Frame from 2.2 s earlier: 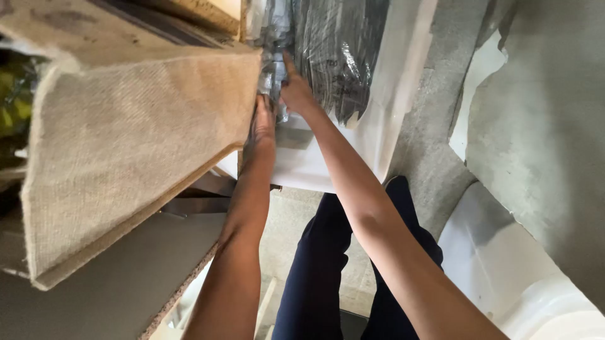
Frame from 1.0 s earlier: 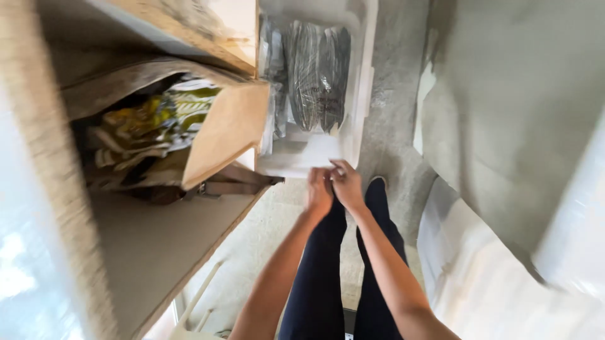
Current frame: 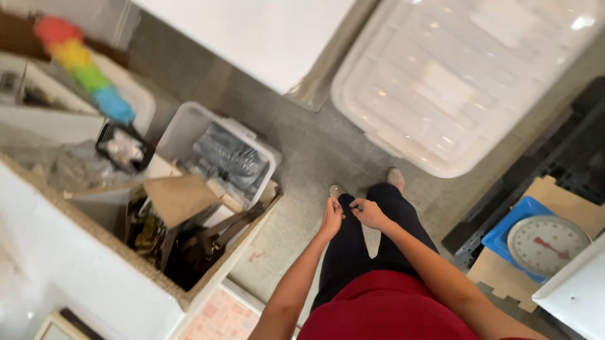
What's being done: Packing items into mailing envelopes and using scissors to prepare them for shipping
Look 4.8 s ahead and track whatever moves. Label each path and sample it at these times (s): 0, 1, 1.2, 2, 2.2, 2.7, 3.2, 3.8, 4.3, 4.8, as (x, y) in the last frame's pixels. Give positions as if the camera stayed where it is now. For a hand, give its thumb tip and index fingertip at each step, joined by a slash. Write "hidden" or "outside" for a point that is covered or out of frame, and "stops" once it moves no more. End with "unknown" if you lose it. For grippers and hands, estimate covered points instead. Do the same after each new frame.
left hand: (339, 203)/(340, 202) outside outside outside outside outside outside outside unknown
right hand: (352, 208)/(349, 205) outside outside outside outside outside outside outside outside outside

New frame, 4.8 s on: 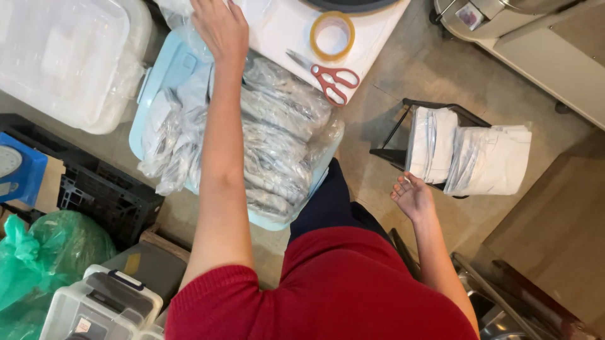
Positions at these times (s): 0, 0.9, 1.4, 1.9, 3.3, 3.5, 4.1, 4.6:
large plastic-wrapped stack of white envelopes: (490, 161) (490, 161) (490, 161) (490, 161) (487, 166) (492, 164) (551, 152) (486, 161)
empty clear plastic bag: (181, 14) outside outside stops
left hand: (233, 1)/outside outside (314, 59)/(321, 45) (419, 178)/(432, 173) (479, 139)/(465, 124) (487, 144)/(464, 130) (523, 109)/(514, 118) (461, 100)/(452, 100)
right hand: (408, 175)/(408, 174) (401, 148)/(399, 146) (400, 158)/(398, 156) (441, 190)/(437, 189) (508, 188)/(474, 195) (519, 183)/(482, 188) (538, 192)/(578, 202) (528, 205)/(543, 205)

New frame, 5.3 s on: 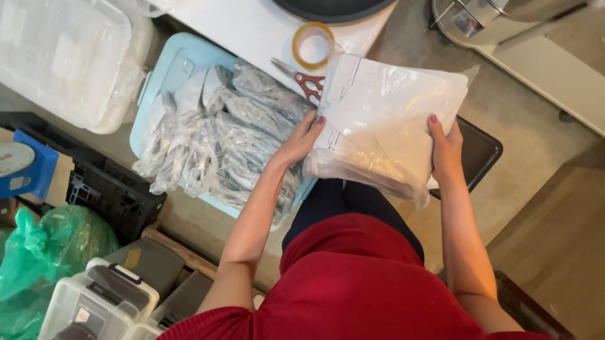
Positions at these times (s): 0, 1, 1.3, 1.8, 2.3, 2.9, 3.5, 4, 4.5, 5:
large plastic-wrapped stack of white envelopes: (386, 125) outside outside outside outside outside outside outside outside outside
left hand: (326, 116)/(330, 108) (286, 2)/(291, 12) (287, 0)/(290, 13) (364, 2)/outside (354, 7)/outside outside (361, 16)/outside outside outside (296, 57)/(297, 53)
right hand: (429, 111)/(433, 111) outside outside outside outside outside outside outside outside outside

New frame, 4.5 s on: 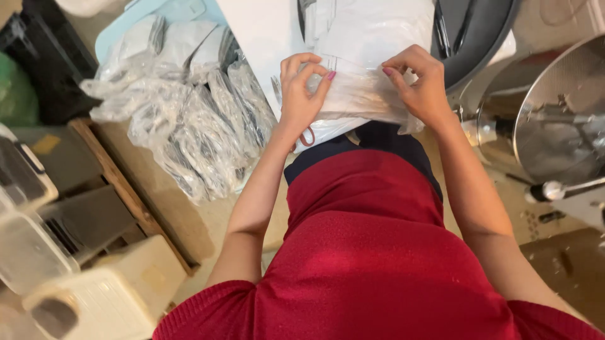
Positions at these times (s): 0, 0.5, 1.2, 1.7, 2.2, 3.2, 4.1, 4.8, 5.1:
smaller plastic-wrapped stack of white envelopes: hidden hidden (351, 222) (351, 222) (350, 225) (362, 227) (328, 210) (302, 219) (280, 208)
left hand: (329, 74)/(327, 79) (277, 120)/(281, 116) (400, 207)/(391, 205) (419, 206)/(415, 207) (355, 209)/(371, 229) (377, 232)/(371, 223) (348, 223)/(329, 208) (301, 220)/(289, 205) (266, 196)/(258, 182)
right hand: (386, 67)/(385, 71) (374, 64)/(374, 24) (364, 192)/(357, 192) (376, 210)/(371, 213) (374, 195)/(368, 197) (370, 194)/(365, 194) (350, 209)/(324, 188) (313, 157)/(302, 143) (303, 143)/(294, 129)

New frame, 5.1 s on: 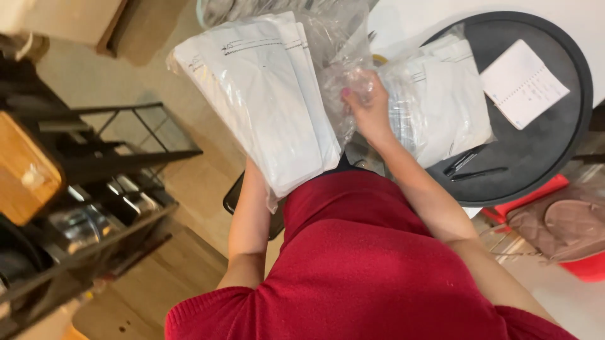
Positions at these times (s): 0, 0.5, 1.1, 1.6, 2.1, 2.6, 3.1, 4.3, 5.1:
large plastic-wrapped stack of white envelopes: (435, 99) (435, 99) (435, 99) (435, 99) (421, 110) (422, 111) (419, 111) (423, 109) (417, 111)
smaller plastic-wrapped stack of white envelopes: (265, 99) outside outside outside stops
left hand: (271, 79)/(279, 65) outside outside outside (386, 126)/(414, 103) (372, 123)/(395, 119) (392, 124)/(386, 125) (419, 120)/(411, 122) (414, 123)/(428, 117)
right hand: (342, 89)/(352, 73) (403, 111)/(431, 82) (424, 186)/(432, 182) (417, 161)/(428, 161) (423, 127)/(421, 128) (383, 151)/(381, 150) (404, 150)/(402, 147) (418, 130)/(423, 124) (424, 131)/(422, 132)

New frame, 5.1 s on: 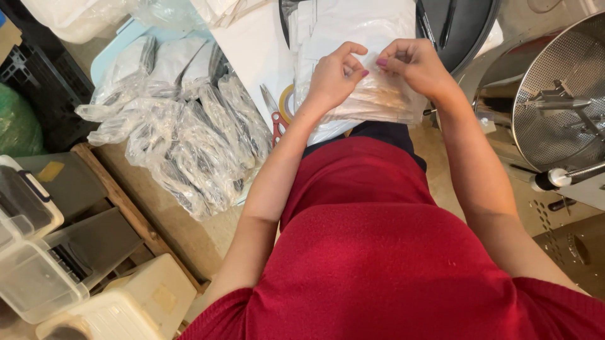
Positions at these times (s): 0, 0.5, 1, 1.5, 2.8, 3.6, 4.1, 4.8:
large plastic-wrapped stack of white envelopes: (354, 57) (355, 57) (356, 62) (356, 67) (359, 59) (358, 74) (356, 83) (357, 75)
left hand: (366, 70)/(366, 54) (360, 63)/(363, 66) (356, 112)/(362, 52) (341, 118)/(341, 120) (334, 115)/(351, 101) (303, 153)/(323, 116) (293, 153)/(331, 129) (304, 125)/(310, 121)
right hand: (379, 61)/(379, 64) (379, 58)/(382, 66) (381, 93)/(385, 79) (384, 139)/(382, 138) (362, 143)/(350, 130) (410, 155)/(399, 134) (383, 143)/(390, 135) (400, 111)/(400, 111)

